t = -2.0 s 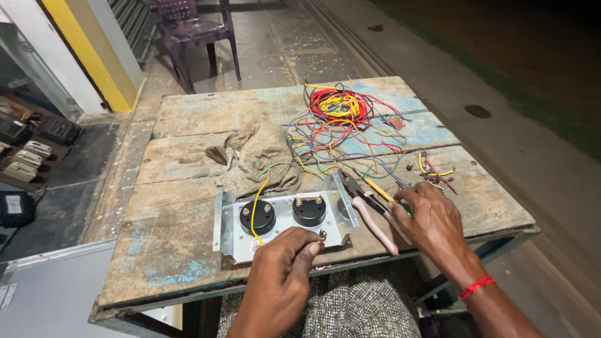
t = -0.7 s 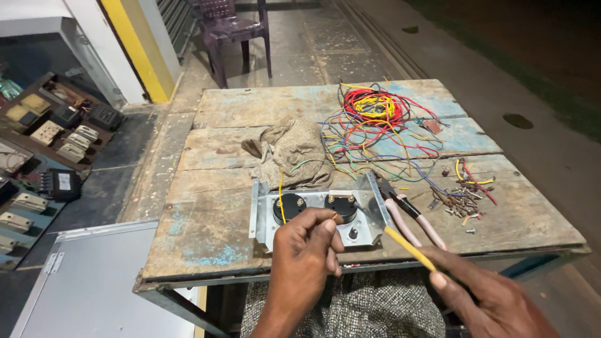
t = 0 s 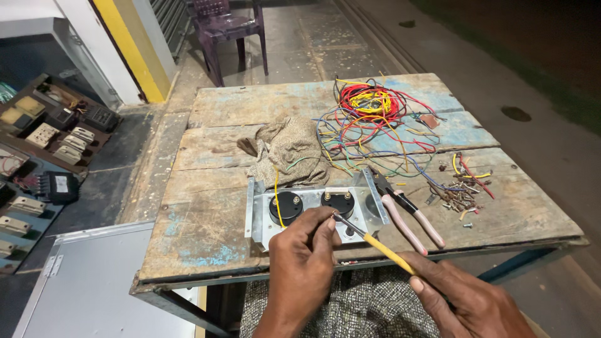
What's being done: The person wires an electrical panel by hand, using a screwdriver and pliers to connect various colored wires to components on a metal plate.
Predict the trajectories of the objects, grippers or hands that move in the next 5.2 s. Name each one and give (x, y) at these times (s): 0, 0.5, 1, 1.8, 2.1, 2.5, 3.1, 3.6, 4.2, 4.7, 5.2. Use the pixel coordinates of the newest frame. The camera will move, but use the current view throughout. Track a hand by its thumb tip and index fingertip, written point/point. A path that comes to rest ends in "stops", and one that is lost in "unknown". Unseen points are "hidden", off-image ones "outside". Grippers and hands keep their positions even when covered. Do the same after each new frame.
screwdriver with green handle and yellow shaft: (404, 265) (402, 262) (401, 264) (403, 272) (403, 265) (403, 269) (409, 273) (400, 271) (395, 287) (398, 280) (395, 276)
left hand: (332, 226)/(341, 218) (331, 225)/(340, 218) (331, 230)/(335, 228) (335, 241)/(337, 240) (336, 238)/(334, 236) (332, 240)/(334, 240) (331, 240)/(333, 242) (324, 238)/(328, 241) (323, 250)/(325, 254) (322, 246)/(329, 243) (317, 244)/(324, 245)
right hand: (422, 288)/(413, 257) (421, 293)/(411, 253) (426, 298)/(410, 252) (426, 296)/(410, 264) (425, 294)/(415, 258) (424, 295)/(409, 259) (424, 295)/(428, 277) (410, 293)/(414, 273) (405, 308)/(400, 289) (417, 296)/(413, 273) (417, 301)/(413, 271)

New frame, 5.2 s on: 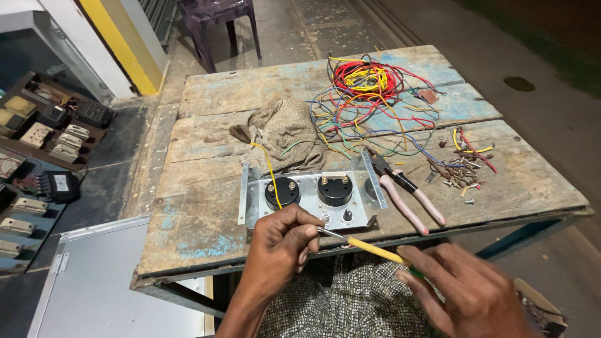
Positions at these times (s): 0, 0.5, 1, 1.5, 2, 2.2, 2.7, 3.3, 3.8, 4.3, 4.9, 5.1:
screwdriver with green handle and yellow shaft: (393, 257) (396, 254) (393, 253) (397, 257) (423, 220) (434, 187) (415, 176) stops
pliers with pink handles: (393, 181) (393, 181) (393, 181) (393, 181) (393, 181) (393, 181) (392, 179) (404, 178) (375, 218) (360, 214) (359, 220) (358, 223)
short yellow wire: (278, 200) (280, 198) (278, 201) (278, 197) (278, 193) (277, 193) (275, 189) (283, 163) (283, 148) (301, 181) (302, 185) (303, 191)
left hand: (314, 228)/(321, 230) (317, 225)/(323, 228) (317, 231)/(321, 236) (319, 224)/(325, 225) (315, 222)/(320, 213) (315, 223)/(320, 215) (310, 217)/(317, 215) (301, 194)/(306, 194) (294, 184)/(295, 172) (299, 181)/(302, 174) (307, 187)/(308, 178) (307, 189)/(309, 181)
right hand: (417, 281)/(413, 252) (410, 275)/(413, 251) (421, 275)/(412, 247) (416, 275)/(409, 249) (442, 235)/(435, 222) (445, 200)/(446, 182) (400, 204)/(419, 184) (429, 184)/(404, 177) (404, 279)/(378, 214) (396, 265)/(371, 205) (386, 265)/(371, 221) (371, 259)/(369, 231)

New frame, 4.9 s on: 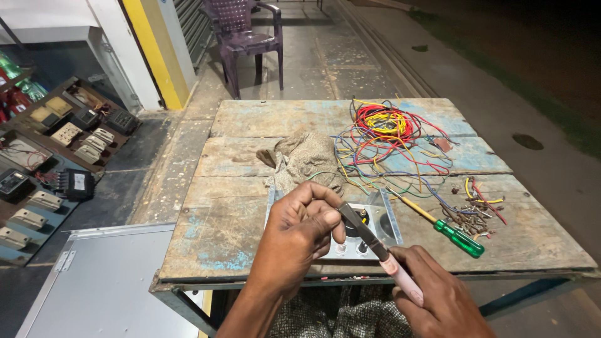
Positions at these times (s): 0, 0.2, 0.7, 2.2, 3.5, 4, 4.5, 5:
pliers with pink handles: (379, 251) (377, 254) (373, 260) (402, 218) (409, 234) stops
short yellow wire: (334, 211) (334, 217) (333, 232) (256, 170) (211, 213) (215, 213) (219, 211) (250, 240)
metal plate with two black round meters: (335, 233) (335, 233) (335, 233) (335, 233) (313, 236) (318, 232) (325, 228) (331, 227)
left hand: (339, 214)/(340, 206) (338, 216)/(340, 208) (337, 218)/(340, 213) (262, 200)/(267, 188) (263, 223)/(264, 208) (265, 223)/(267, 209) (265, 223)/(267, 210) (315, 241)/(321, 217)
right hand: (400, 299)/(388, 254) (385, 291)/(385, 264) (376, 296)/(369, 251) (416, 221)/(423, 207) (290, 212)/(290, 208) (289, 212)/(298, 206) (355, 209)/(359, 201) (346, 209)/(354, 209)

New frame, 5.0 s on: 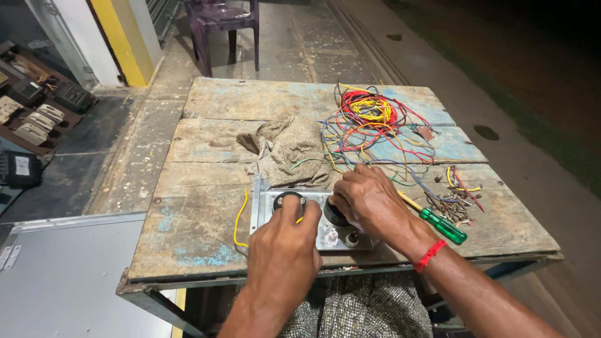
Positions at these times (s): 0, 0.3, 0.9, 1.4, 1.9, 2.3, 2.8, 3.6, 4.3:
short yellow wire: (235, 237) (234, 234) (200, 212) (207, 213) (209, 215) (207, 218) stops
metal plate with two black round meters: (319, 220) (320, 218) (313, 218) (313, 202) (318, 201) (312, 202) stops
left hand: (305, 236)/(312, 210) (305, 220)/(307, 201) (271, 206)/(261, 205) (257, 207)/(245, 176) (260, 224)/(248, 194) (258, 225)/(245, 192) stops
right hand: (335, 201)/(343, 200) (335, 200)/(344, 199) (333, 201)/(341, 199) (370, 191)/(369, 183) (357, 199)/(358, 196) (352, 194)/(361, 202) (348, 197)/(360, 204) (352, 195)/(360, 194) (348, 197)/(361, 199)

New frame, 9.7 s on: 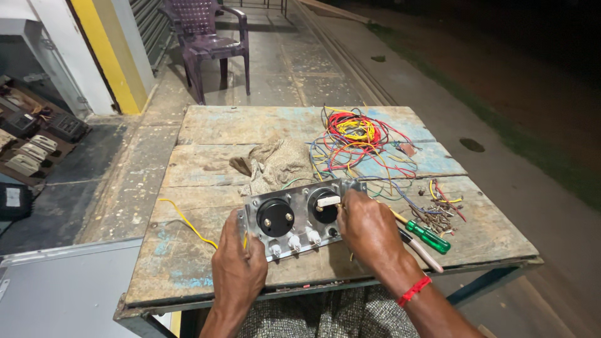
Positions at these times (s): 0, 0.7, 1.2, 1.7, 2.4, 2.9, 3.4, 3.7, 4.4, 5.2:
short yellow wire: (201, 237) (196, 227) (198, 234) (196, 234) (195, 233) (195, 232) (196, 233) (196, 233) (182, 222) (234, 242)
metal plate with two black round meters: (300, 218) (291, 224) (292, 226) (291, 225) (291, 224) (291, 224) (292, 224) (291, 225) (286, 224) (293, 227)
left hand: (254, 236)/(237, 209) (237, 230)/(231, 207) (239, 238)/(231, 212) (238, 235)/(232, 209) (238, 234)/(232, 208) (239, 235)/(231, 209) (239, 236)/(232, 208) (238, 235)/(231, 208) (230, 221)/(208, 218) (309, 198)/(312, 198)
right hand: (344, 208)/(350, 209) (375, 245)/(385, 250) (336, 221)/(344, 206) (327, 217)/(335, 209) (328, 217)/(334, 209) (329, 216)/(334, 208) (327, 215)/(334, 207) (327, 213)/(335, 207) (344, 207)/(350, 201) (358, 207)/(363, 201)

